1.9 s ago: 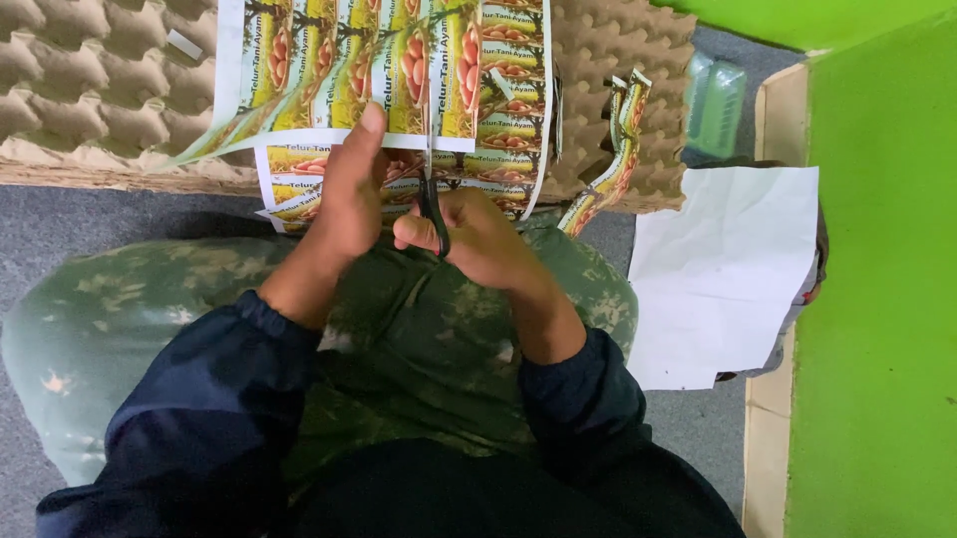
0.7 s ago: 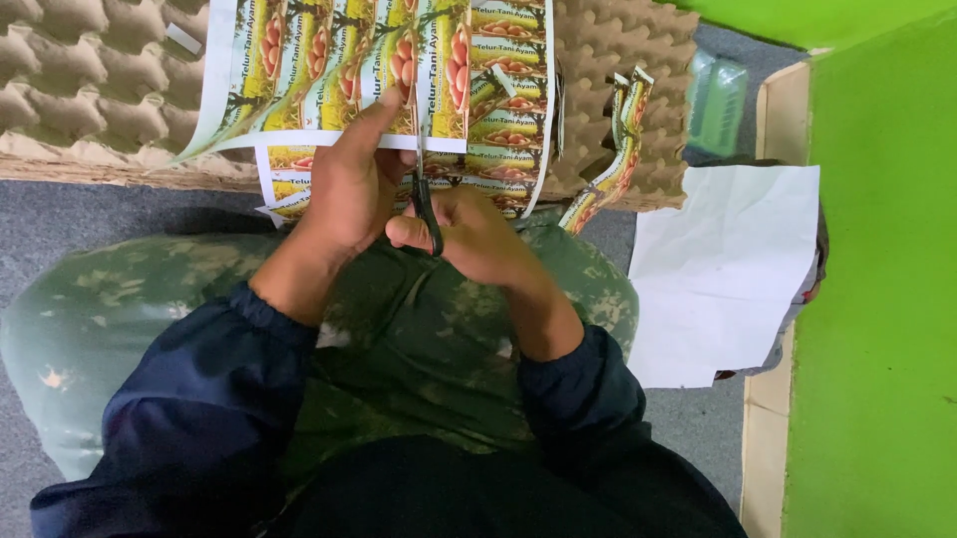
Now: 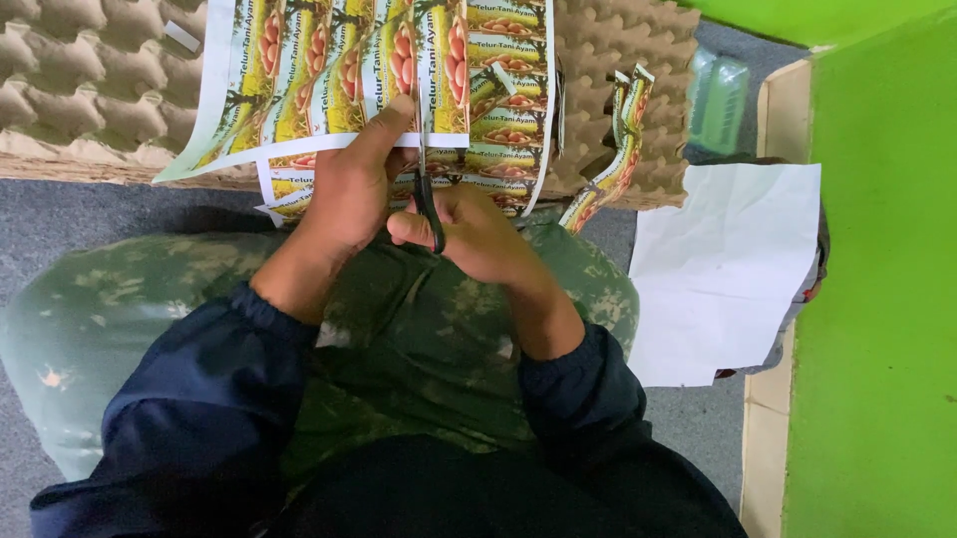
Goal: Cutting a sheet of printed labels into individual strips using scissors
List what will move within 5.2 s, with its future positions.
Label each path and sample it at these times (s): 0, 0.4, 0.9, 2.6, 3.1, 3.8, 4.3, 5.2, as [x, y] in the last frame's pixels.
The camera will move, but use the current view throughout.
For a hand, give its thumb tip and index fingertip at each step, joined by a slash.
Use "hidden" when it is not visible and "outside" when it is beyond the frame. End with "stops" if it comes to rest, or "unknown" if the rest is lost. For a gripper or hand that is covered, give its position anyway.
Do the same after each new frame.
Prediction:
left hand: [407, 109]/[416, 138] [412, 107]/[396, 170] [372, 96]/[416, 187] unknown
right hand: [391, 221]/[446, 241] [390, 218]/[452, 232] [396, 215]/[433, 248] [388, 213]/[411, 247] [393, 216]/[427, 249] [400, 220]/[453, 248] [400, 219]/[465, 231] [406, 213]/[416, 247]

